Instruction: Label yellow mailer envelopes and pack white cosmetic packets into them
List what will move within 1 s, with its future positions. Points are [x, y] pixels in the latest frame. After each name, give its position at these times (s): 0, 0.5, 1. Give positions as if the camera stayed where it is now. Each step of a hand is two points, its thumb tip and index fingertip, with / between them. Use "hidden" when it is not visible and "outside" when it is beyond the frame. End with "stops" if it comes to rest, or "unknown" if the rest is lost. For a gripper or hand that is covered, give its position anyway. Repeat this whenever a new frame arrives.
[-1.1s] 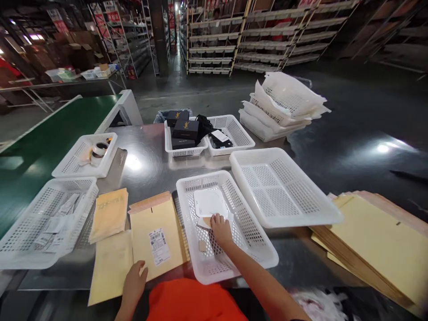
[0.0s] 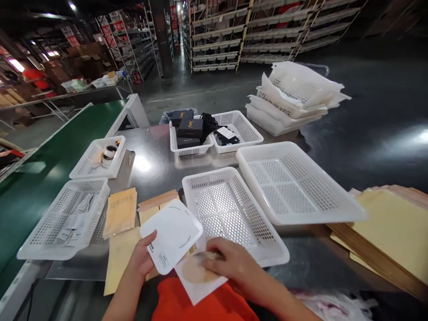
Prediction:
white cosmetic packet with pink back: [171, 235] [186, 262] [188, 268]
small beige cosmetic sachet: [200, 272] [187, 265] [186, 264]
left hand: [160, 231]/[168, 230] [168, 243]/[186, 243] [181, 253]/[181, 241]
right hand: [207, 266]/[198, 263] [184, 239]/[186, 234] [178, 247]/[186, 233]

